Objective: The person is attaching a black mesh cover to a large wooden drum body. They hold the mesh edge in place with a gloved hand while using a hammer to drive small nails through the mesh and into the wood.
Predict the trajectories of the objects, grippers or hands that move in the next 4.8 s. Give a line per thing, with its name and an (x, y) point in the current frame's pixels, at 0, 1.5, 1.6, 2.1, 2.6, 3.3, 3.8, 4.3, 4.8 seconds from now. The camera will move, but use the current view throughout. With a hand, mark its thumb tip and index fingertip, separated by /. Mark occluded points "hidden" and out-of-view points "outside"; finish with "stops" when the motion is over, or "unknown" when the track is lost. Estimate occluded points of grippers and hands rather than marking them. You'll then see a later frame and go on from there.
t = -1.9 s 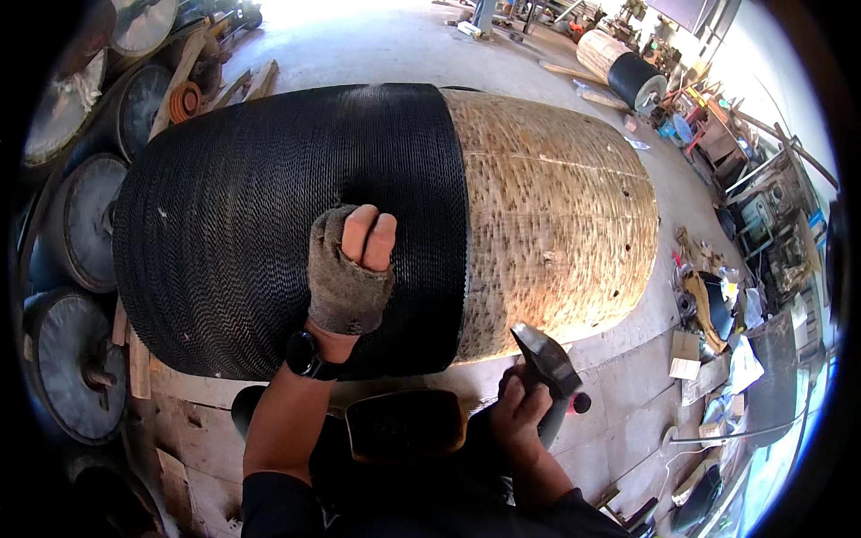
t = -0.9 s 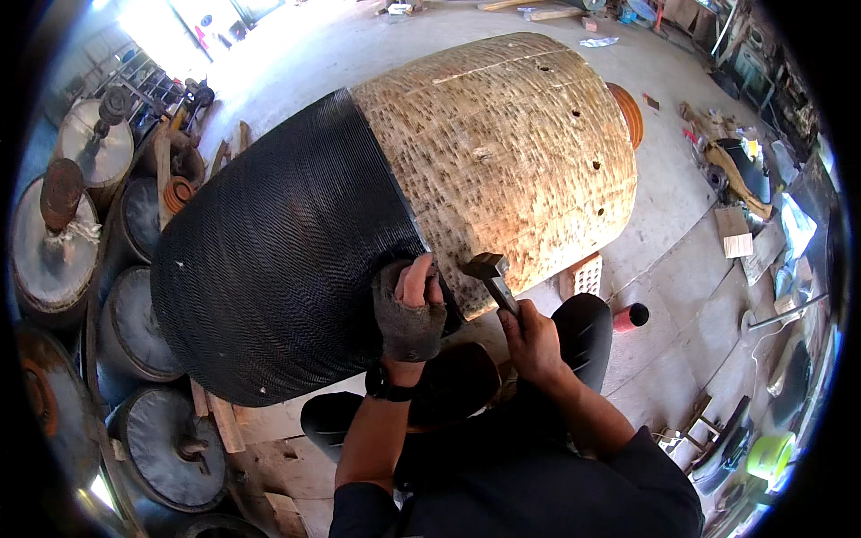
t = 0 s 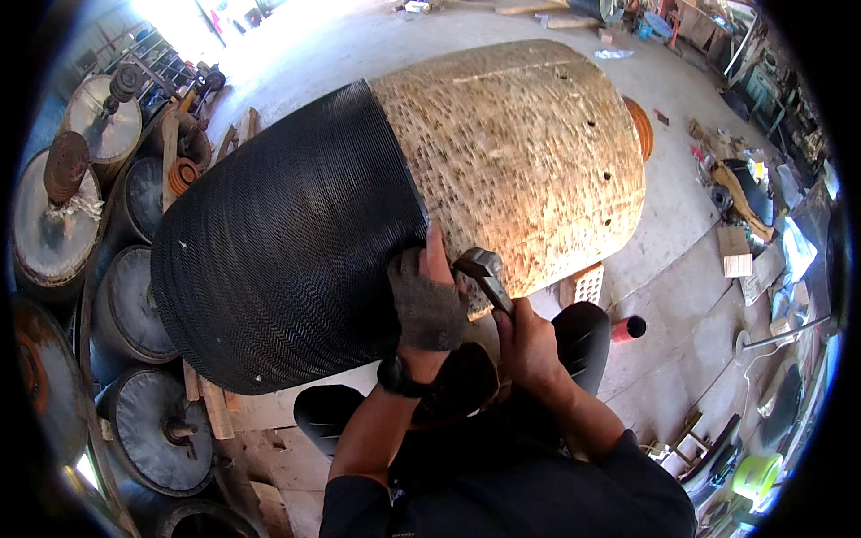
steel-headed hammer: (488, 280) (514, 291) (570, 324) (497, 278) (531, 300) (541, 299) (507, 275) (504, 321) (512, 313)
large wooden drum half covered in black mesh: (397, 213) (397, 213) (397, 213) (397, 213) (397, 213) (397, 213) (398, 225) (413, 237) (409, 235)
left hand: (456, 282)/(436, 232) (435, 324)/(433, 309) (404, 288)/(403, 270) (373, 243)/(379, 211) (377, 238)/(380, 214) (371, 235)/(374, 214) (366, 234)/(363, 212) (392, 258)/(393, 243) (463, 314)/(459, 291)
right hand: (498, 319)/(510, 312) (509, 330)/(515, 321) (520, 339)/(524, 334) (498, 314)/(508, 309) (517, 332)/(524, 325) (518, 330)/(525, 323) (502, 312)/(515, 306) (511, 353)/(522, 350) (515, 352)/(525, 352)

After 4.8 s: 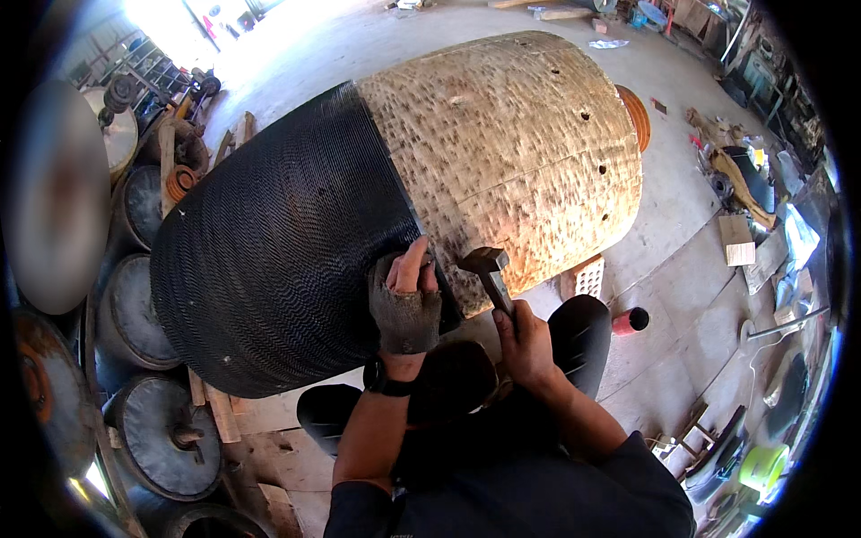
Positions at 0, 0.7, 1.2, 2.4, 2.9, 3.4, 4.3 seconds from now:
steel-headed hammer: (491, 274) (480, 274) (477, 270) (498, 273) (487, 277) (532, 297) (498, 277)
left hand: (432, 268)/(425, 240) (425, 272)/(419, 228) (446, 266)/(416, 221) (495, 369)/(490, 364) (492, 367)/(489, 368) (485, 372)/(480, 367) (348, 258)/(344, 234)

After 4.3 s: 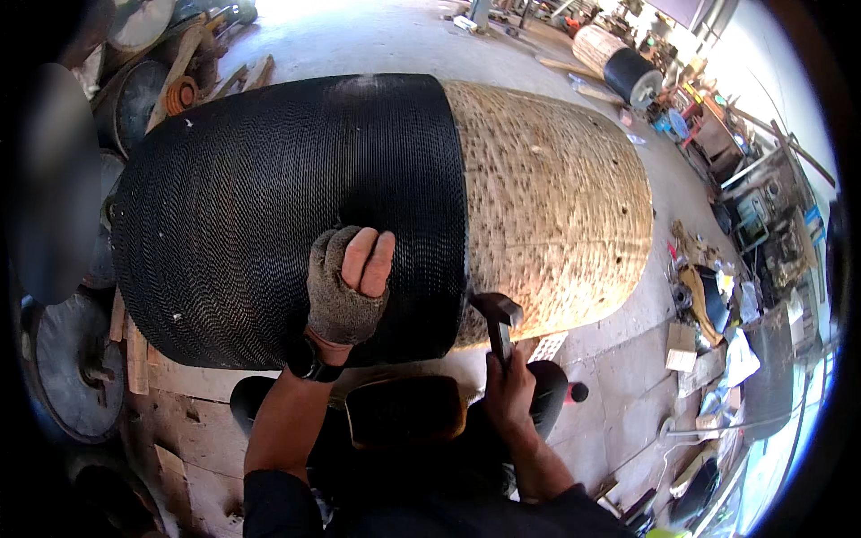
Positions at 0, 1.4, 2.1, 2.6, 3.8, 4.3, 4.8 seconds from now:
steel-headed hammer: (498, 320) (487, 352) (490, 352) (512, 361) (485, 349) (510, 362) (569, 415)
left hand: (373, 254)/(389, 229) (454, 346)/(464, 314) (461, 343)/(471, 300) (468, 357)/(468, 321) (450, 427)/(445, 420) (415, 339)/(414, 324) (403, 303)/(417, 291)
right hand: (490, 358)/(499, 353) (487, 385)/(498, 376) (491, 389)/(499, 377) (505, 392)/(508, 385) (489, 383)/(496, 377) (502, 390)/(505, 387) (511, 401)/(514, 397)

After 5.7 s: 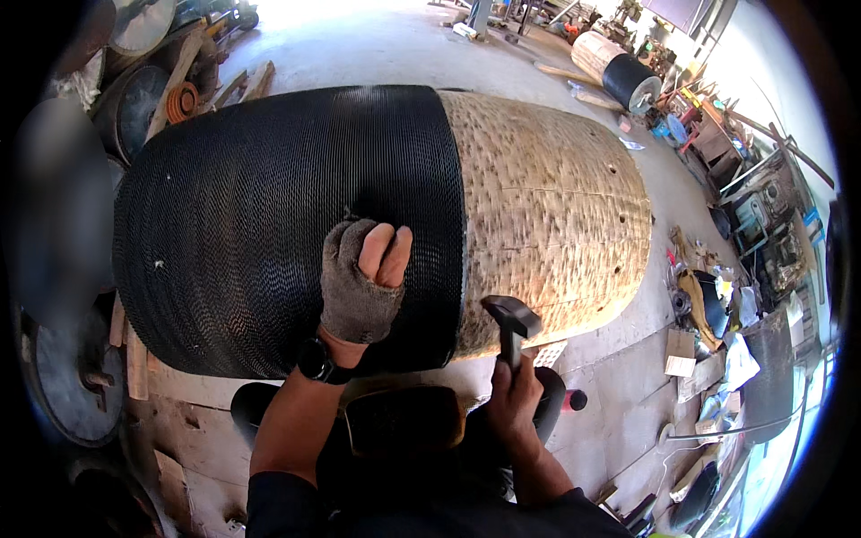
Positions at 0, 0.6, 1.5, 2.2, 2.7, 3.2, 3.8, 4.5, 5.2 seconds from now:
steel-headed hammer: (511, 327) (483, 339) (480, 349) (487, 353) (501, 355) (541, 396) (527, 381) (503, 366) (528, 387)
left hand: (388, 255)/(408, 229) (372, 232)/(392, 209) (444, 340)/(466, 308) (470, 343)/(456, 288) (442, 423)/(451, 405) (456, 441)/(459, 428) (451, 437)/(458, 425) (409, 326)/(418, 311) (400, 308)/(418, 294)
right hand: (497, 365)/(505, 358) (482, 372)/(494, 366) (480, 389)/(490, 387) (484, 390)/(495, 383) (494, 392)/(498, 390) (498, 396)/(496, 392) (498, 400)/(498, 393) (488, 397)/(495, 389) (490, 395)/(501, 389)

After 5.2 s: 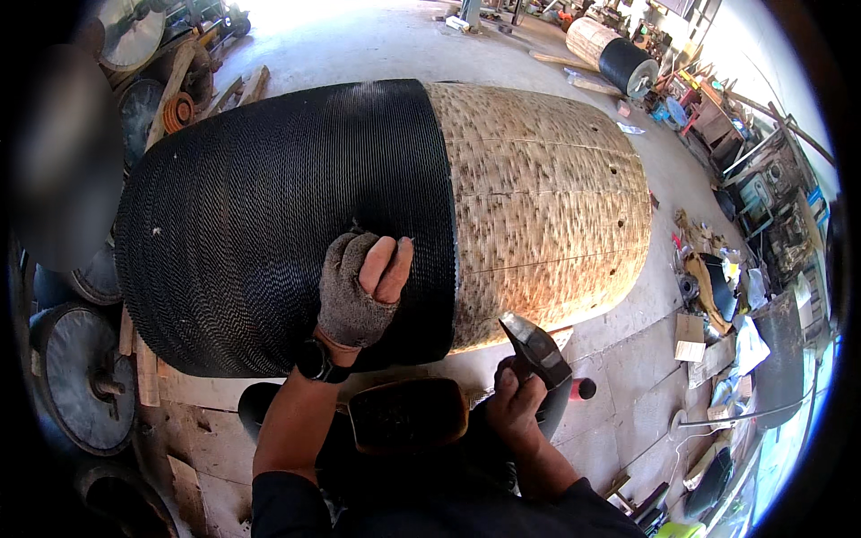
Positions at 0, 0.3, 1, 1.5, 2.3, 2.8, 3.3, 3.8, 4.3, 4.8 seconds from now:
steel-headed hammer: (533, 352) (531, 344) (487, 346) (488, 347) (492, 346) (529, 387) (485, 343) (505, 353) (561, 397) (490, 343)
large wooden drum half covered in black mesh: (389, 225) (393, 233) (390, 244) stops
left hand: (393, 264)/(409, 244) (383, 257)/(406, 232) (453, 345)/(468, 323) (457, 341)/(463, 300) (462, 349)/(454, 305) (462, 426)/(465, 404) (458, 422)/(454, 416) (459, 422)/(462, 409) (384, 286)/(406, 264) (393, 285)/(409, 273)
right hand: (493, 361)/(504, 355) (500, 372)/(506, 356) (484, 383)/(494, 377) (486, 385)/(496, 382) (493, 384)/(504, 376) (499, 398)/(512, 388) (491, 381)/(502, 379) (506, 386)/(513, 382) (512, 397)/(518, 390) (500, 381)/(507, 374)

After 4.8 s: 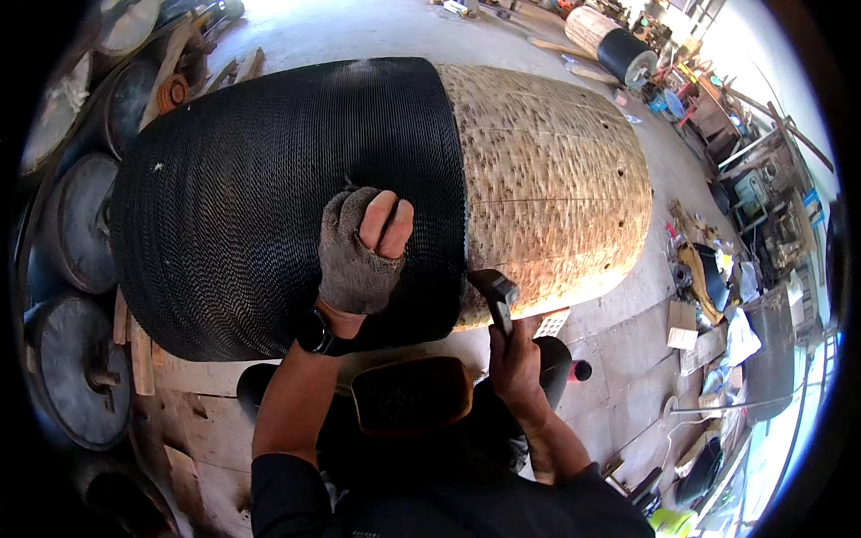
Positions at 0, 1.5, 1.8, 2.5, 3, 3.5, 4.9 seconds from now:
steel-headed hammer: (495, 297) (533, 318) (495, 322) (493, 330) (497, 325) (493, 324) (528, 350)
large wooden drum half covered in black mesh: (387, 207) (397, 217) stops
left hand: (396, 220)/(415, 202) (382, 204)/(399, 183) (401, 220)/(406, 205) (457, 323)/(474, 293) (469, 320)/(473, 281) (454, 395)/(458, 375) (457, 413)/(458, 405)
right hand: (506, 338)/(512, 331) (506, 352)/(517, 335) (496, 350)/(507, 347) (494, 364)/(503, 359) (494, 368)/(505, 361) (496, 367)/(505, 358) (505, 371)/(510, 373)

